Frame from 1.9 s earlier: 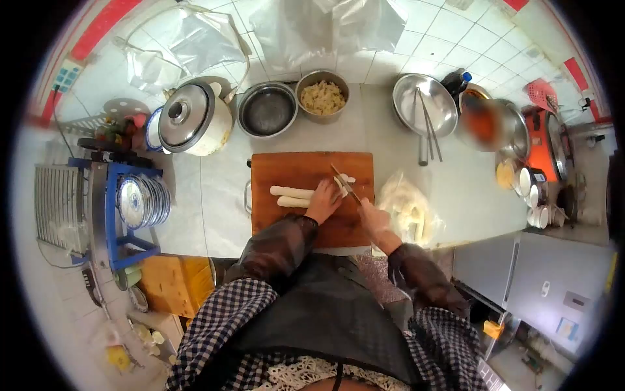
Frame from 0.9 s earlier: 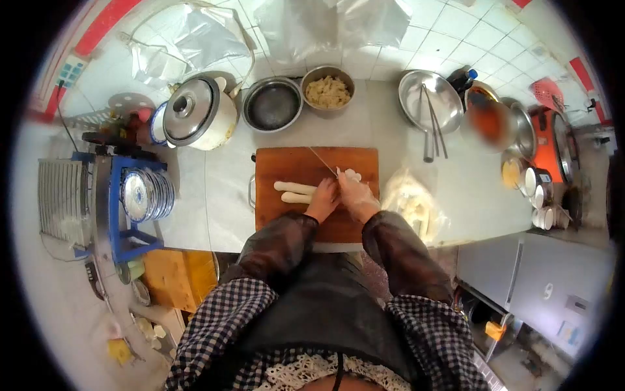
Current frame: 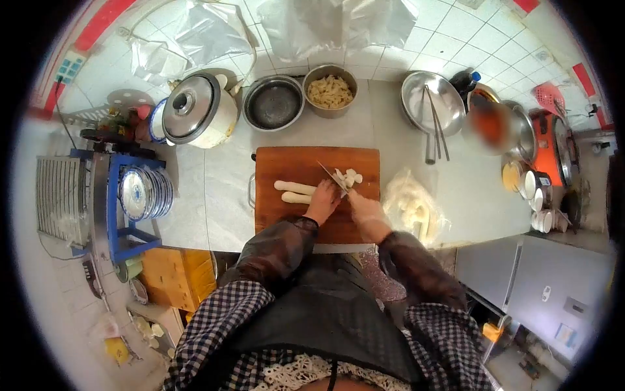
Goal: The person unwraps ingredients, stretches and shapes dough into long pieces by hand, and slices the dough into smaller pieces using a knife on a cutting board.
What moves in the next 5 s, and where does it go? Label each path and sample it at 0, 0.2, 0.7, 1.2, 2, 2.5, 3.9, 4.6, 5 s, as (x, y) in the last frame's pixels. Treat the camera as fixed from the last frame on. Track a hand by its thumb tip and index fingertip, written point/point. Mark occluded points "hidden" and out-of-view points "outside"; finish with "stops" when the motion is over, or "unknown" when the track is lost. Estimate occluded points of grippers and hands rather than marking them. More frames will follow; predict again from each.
steel cleaver: (335, 180) (326, 165) (321, 165) (319, 165) (324, 179) (322, 174) (396, 197) (436, 223) (432, 223)
curved white dough strip: (300, 198) (300, 200) (298, 201) (297, 201) (292, 199) (291, 199) hidden (353, 242) (353, 242)
bunch of small dough slices: (352, 177) (352, 177) (352, 177) (352, 177) (352, 177) (352, 177) (361, 193) (437, 234) (447, 234)
left hand: (339, 197)/(339, 188) (338, 197)/(337, 188) (338, 200)/(336, 190) (336, 199)/(335, 192) (333, 197)/(331, 189) (332, 198)/(329, 191) (350, 193)/(351, 172) (411, 222)/(425, 199) (396, 210)/(404, 192)
right hand: (353, 205)/(352, 193) (346, 189)/(346, 176) (344, 191)/(342, 181) (343, 190)/(341, 180) (348, 204)/(344, 194) (339, 198)/(339, 187) (386, 214)/(387, 209) (434, 249)/(437, 245) (433, 249)/(435, 246)

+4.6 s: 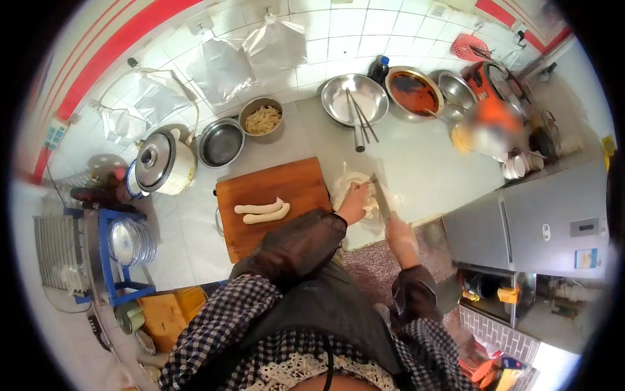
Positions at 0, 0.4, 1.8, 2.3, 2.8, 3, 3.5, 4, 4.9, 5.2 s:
steel cleaver: (382, 199) (381, 202) (396, 199) (407, 226) (389, 203) (372, 209) (365, 208) (301, 189) (284, 182) (275, 182)
long white dough strip: (259, 209) (259, 209) (259, 209) (259, 209) (259, 209) (259, 209) (254, 209) (271, 204) stops
curved white dough strip: (269, 217) (269, 217) (269, 217) (269, 217) (269, 217) (269, 217) (249, 215) (251, 210) (248, 200) (249, 198)
left hand: (360, 208)/(366, 182) (346, 203)/(348, 185) (341, 190)/(345, 181) (362, 192)/(365, 184) (355, 221)/(366, 216) (348, 187)/(361, 170) (289, 208)/(285, 189) (296, 210)/(292, 197) stops
right hand: (387, 223)/(391, 220) (391, 226)/(392, 223) (399, 222)/(401, 221) (409, 244)/(411, 243) (391, 226)/(395, 224) (382, 229)/(386, 226) (370, 233)/(375, 232) (315, 212)/(316, 208) (308, 201)/(307, 195) (298, 198)/(298, 193)

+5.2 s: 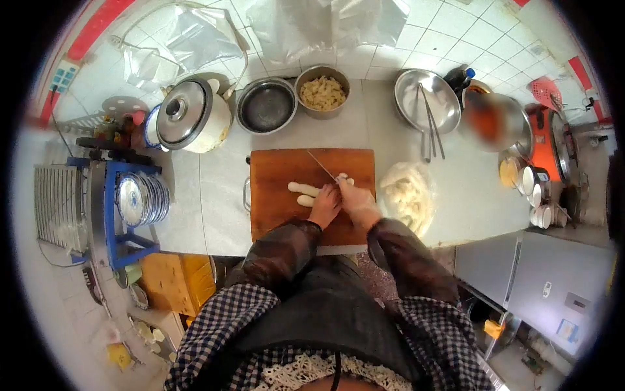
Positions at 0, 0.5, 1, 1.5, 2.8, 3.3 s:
steel cleaver: (325, 170) (328, 179) (330, 178) (321, 169) (336, 190) (332, 189)
right hand: (348, 195)/(348, 189) (348, 200)/(347, 194) (348, 203)/(348, 198) (342, 197)/(343, 192) (351, 213)/(351, 206) (348, 212)/(348, 206)

